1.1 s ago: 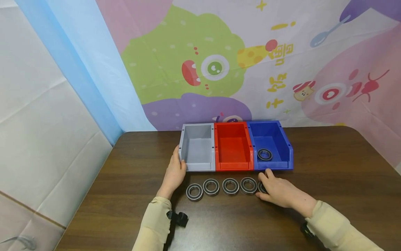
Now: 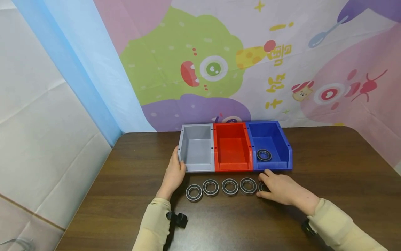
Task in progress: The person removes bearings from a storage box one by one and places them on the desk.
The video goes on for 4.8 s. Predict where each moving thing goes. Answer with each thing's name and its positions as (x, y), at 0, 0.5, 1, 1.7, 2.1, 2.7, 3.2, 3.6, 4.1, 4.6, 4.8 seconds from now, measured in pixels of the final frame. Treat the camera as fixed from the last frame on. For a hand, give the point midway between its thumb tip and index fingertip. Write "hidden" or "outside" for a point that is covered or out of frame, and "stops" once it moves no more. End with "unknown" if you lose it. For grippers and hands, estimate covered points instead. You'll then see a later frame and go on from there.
right hand: (254, 186) (255, 175) (255, 161) (254, 155) (253, 154) (253, 154) (252, 152) (252, 153) (252, 151) stops

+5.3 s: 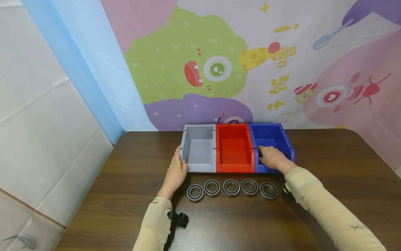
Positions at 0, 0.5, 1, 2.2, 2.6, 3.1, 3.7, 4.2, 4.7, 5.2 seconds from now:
steel ball bearing with black seal: (261, 153) (262, 153) (265, 153) (271, 152) (275, 156) (279, 165) (283, 180) (283, 185) (284, 185) hidden
right hand: (253, 151) (255, 152) (258, 153) (265, 151) (268, 154) (270, 162) (270, 177) (269, 182) (270, 184) unknown

